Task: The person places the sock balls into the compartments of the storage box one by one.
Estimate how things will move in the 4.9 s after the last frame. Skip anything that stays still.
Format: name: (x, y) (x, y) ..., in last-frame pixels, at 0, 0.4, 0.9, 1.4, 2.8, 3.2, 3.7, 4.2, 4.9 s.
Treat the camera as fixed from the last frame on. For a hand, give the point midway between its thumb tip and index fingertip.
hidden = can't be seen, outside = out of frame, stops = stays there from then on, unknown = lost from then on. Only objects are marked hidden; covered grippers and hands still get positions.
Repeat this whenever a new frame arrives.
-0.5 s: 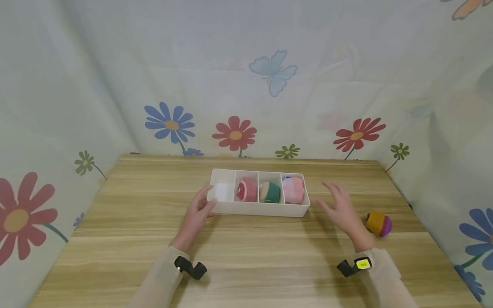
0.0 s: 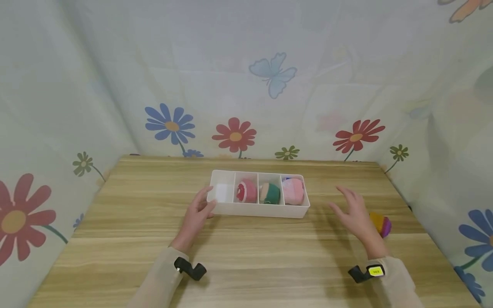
yellow and purple sock ball: (380, 224) (380, 224) (380, 224) (380, 224) (371, 219) (365, 212) (359, 206) (348, 198) (337, 190)
right hand: (326, 194) (340, 198) (356, 203) (366, 211) (358, 216) (352, 209) (347, 203) (337, 195) (326, 187)

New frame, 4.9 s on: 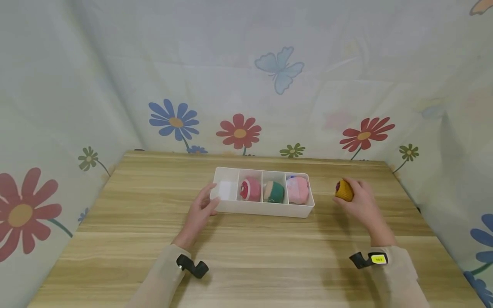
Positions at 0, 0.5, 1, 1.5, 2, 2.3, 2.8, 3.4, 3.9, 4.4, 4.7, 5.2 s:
yellow and purple sock ball: (345, 191) (336, 187) (326, 183) (317, 182) (309, 182) (305, 181) (298, 181) (289, 182) (282, 183) (274, 184) (270, 184) (262, 184)
right hand: (332, 187) (323, 183) (314, 180) (305, 180) (296, 180) (292, 179) (285, 179) (276, 180) (269, 181) (263, 182) (258, 182) (250, 181)

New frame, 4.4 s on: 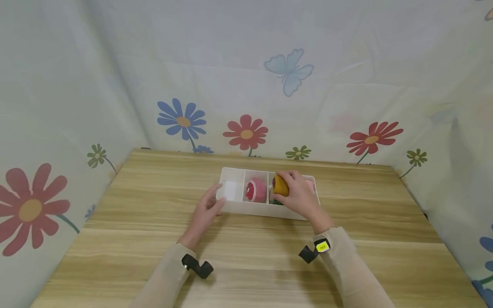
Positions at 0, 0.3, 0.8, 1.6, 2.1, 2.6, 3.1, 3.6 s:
yellow and purple sock ball: (281, 186) (277, 185) (269, 185) (254, 182) (243, 181) (235, 182) (231, 182) (230, 190)
right hand: (269, 183) (265, 183) (256, 182) (242, 180) (232, 179) (224, 180) stops

